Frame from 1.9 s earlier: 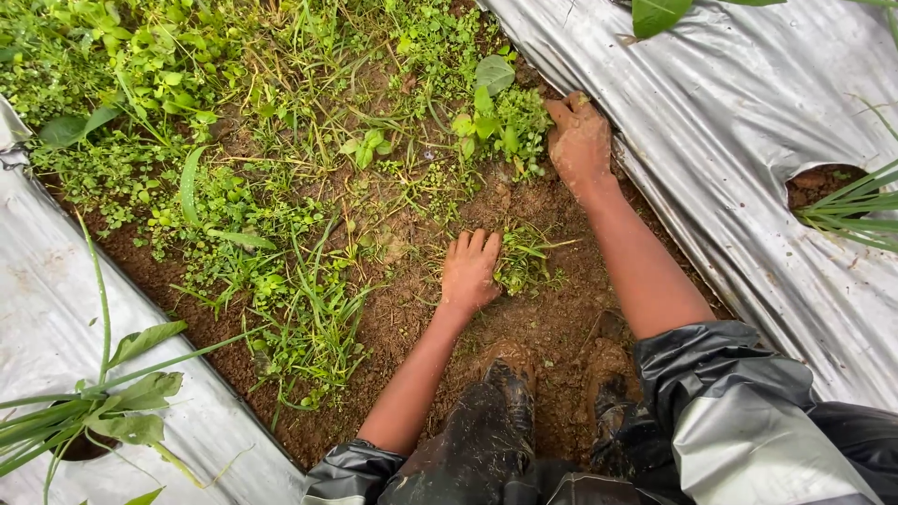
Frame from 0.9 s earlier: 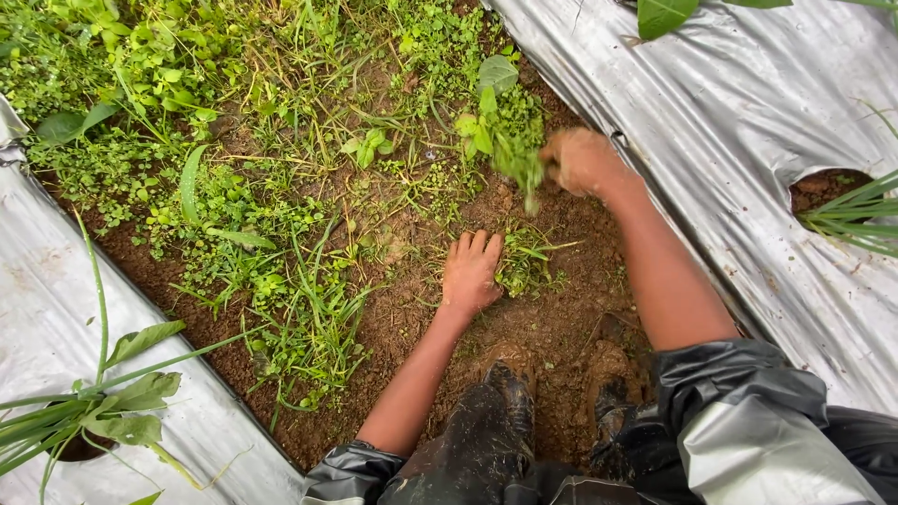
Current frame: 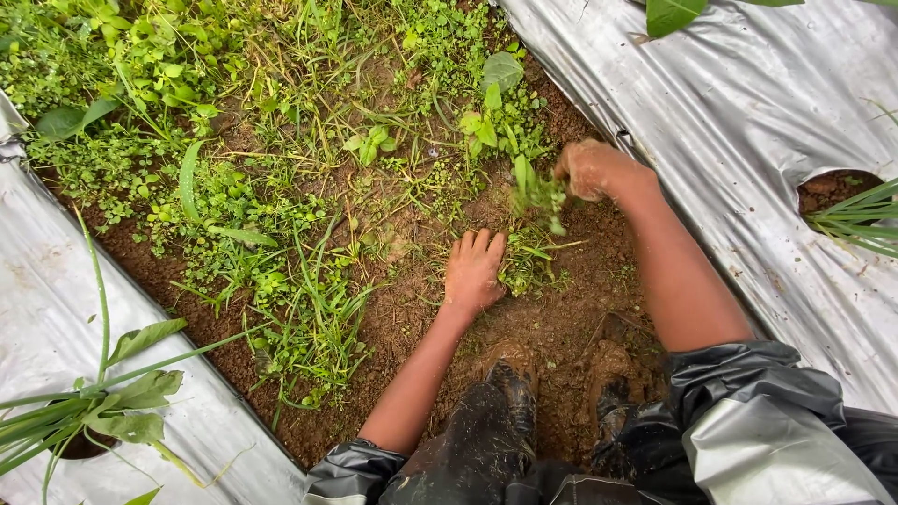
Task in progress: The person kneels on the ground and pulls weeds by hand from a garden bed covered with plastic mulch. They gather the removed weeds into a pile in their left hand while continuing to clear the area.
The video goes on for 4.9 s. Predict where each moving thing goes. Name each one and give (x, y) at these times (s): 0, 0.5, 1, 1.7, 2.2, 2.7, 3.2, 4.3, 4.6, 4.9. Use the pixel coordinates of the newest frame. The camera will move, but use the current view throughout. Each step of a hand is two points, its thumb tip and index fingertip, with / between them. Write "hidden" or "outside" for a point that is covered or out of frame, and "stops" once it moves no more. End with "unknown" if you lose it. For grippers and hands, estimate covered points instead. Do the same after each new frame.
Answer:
bunch of leafy green weeds: (540, 196) (526, 131) (520, 137) (549, 213) (533, 158) (542, 167) (541, 175) (530, 166) (535, 179) (538, 168)
right hand: (576, 192)/(556, 183) (549, 90)/(541, 98) (535, 125)/(536, 119) (574, 192)/(563, 189) (544, 143)/(543, 129) (570, 170)/(560, 164) (564, 170)/(553, 160) (560, 149)/(538, 144) (551, 167)/(548, 161) (570, 155)/(552, 141)

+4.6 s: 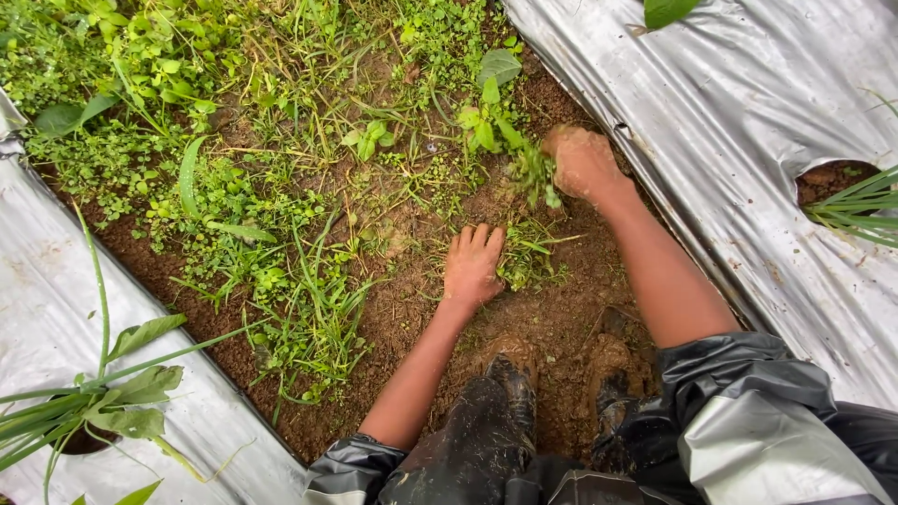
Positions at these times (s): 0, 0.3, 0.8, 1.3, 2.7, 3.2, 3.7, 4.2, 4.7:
bunch of leafy green weeds: (533, 173) (537, 161) (535, 149) (532, 163) (518, 155) (526, 160) (521, 144) (510, 148) (514, 162)
right hand: (549, 159)/(546, 154) (569, 148)/(550, 134) (561, 142)/(550, 120) (568, 162)/(530, 133) (549, 149)/(528, 129) (538, 130)/(531, 122) (535, 114)/(528, 112) (518, 103)/(522, 119) (542, 156)/(516, 135)

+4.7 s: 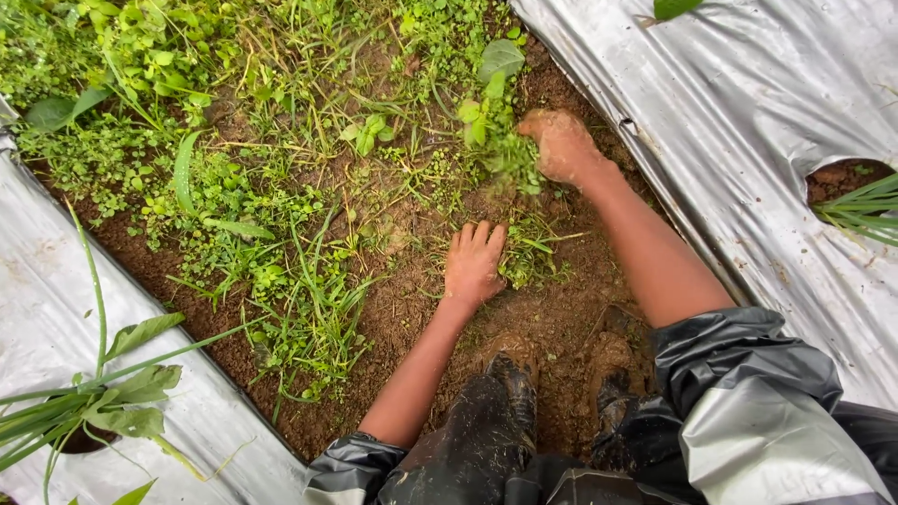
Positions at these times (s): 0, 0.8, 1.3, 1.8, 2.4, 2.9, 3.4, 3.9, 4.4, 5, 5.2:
bunch of leafy green weeds: (515, 159) (504, 134) (497, 125) (505, 106) (547, 124) (509, 238) (525, 248) stops
left hand: (494, 281)/(500, 231) (495, 283)/(501, 230) (493, 283)/(501, 229) (495, 283)/(500, 230) (497, 282)/(501, 230) (498, 287)/(498, 238) (496, 283)/(509, 213) (498, 287)/(504, 222) stops
right hand: (544, 153)/(518, 131) (548, 130)/(511, 93) (520, 102)/(502, 78) (544, 101)/(514, 54) (552, 89)/(542, 90) (520, 228)/(516, 222) (530, 238)/(523, 223) (524, 177)/(520, 150) (560, 167)/(556, 160) (556, 190)/(554, 194) (549, 196)/(558, 183)

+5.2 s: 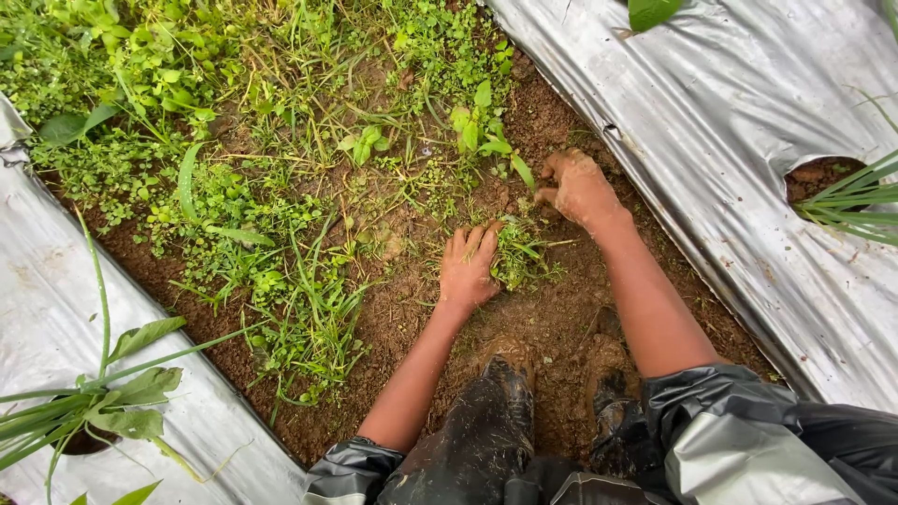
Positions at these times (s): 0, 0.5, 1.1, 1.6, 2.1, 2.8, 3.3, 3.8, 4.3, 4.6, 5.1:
right hand: (539, 197)/(548, 184) (563, 181)/(557, 182) (548, 187)/(545, 179) (559, 168)/(554, 161) (543, 199)/(546, 181) (519, 238)/(505, 225) (532, 188)/(525, 177) (534, 231)/(534, 232) (534, 229)/(528, 224) (488, 200)/(486, 190) (477, 183)/(476, 183)

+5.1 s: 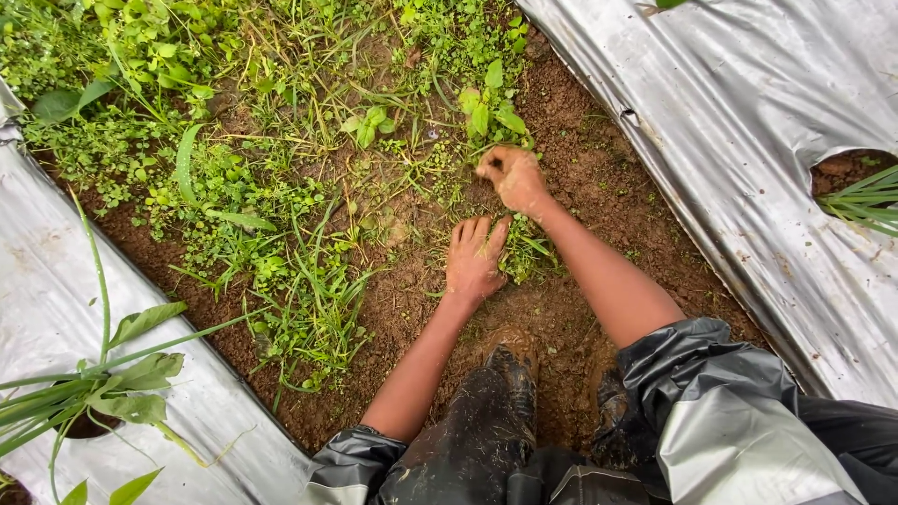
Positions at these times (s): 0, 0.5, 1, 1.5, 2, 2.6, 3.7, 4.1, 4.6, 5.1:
thin weed stem with roots: hidden hidden hidden hidden hidden hidden hidden hidden (478, 152) (517, 129)
right hand: (485, 169)/(484, 170) (475, 181)/(473, 177) (485, 176)/(486, 161) (499, 150)/(500, 153) (487, 151)/(485, 151) (487, 156)/(488, 156) (495, 169)/(484, 162) (504, 157)/(500, 142) (483, 164)/(473, 153) (511, 121)/(508, 115)

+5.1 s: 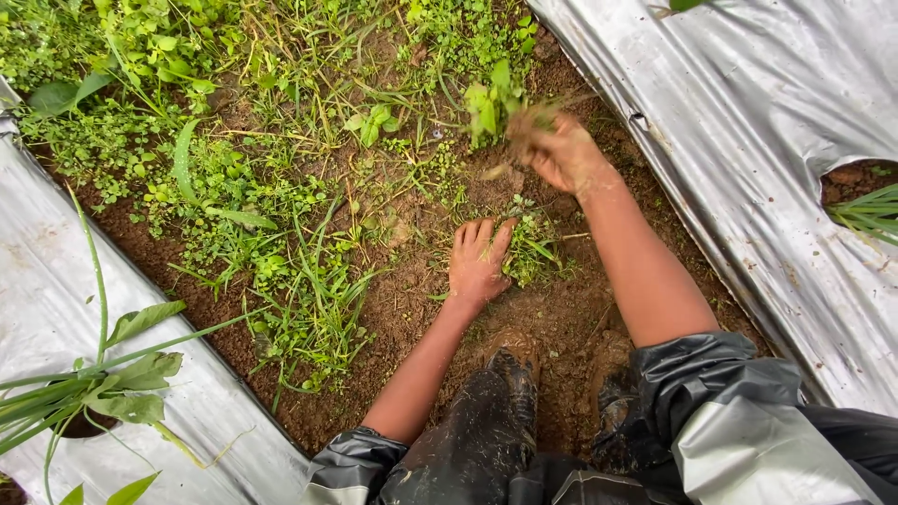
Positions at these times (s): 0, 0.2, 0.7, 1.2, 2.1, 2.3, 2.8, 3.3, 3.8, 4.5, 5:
thin weed stem with roots: (525, 132) (510, 164) (501, 199) hidden hidden hidden hidden hidden hidden hidden hidden
right hand: (518, 124)/(515, 117) (507, 174)/(503, 169) (513, 223)/(507, 206) (524, 174)/(515, 160) (495, 134)/(500, 122) (518, 116)/(508, 122) (501, 126)/(506, 134) (498, 176)/(504, 177) (513, 153)/(517, 145) (499, 134)/(522, 92) (525, 127)/(523, 130)

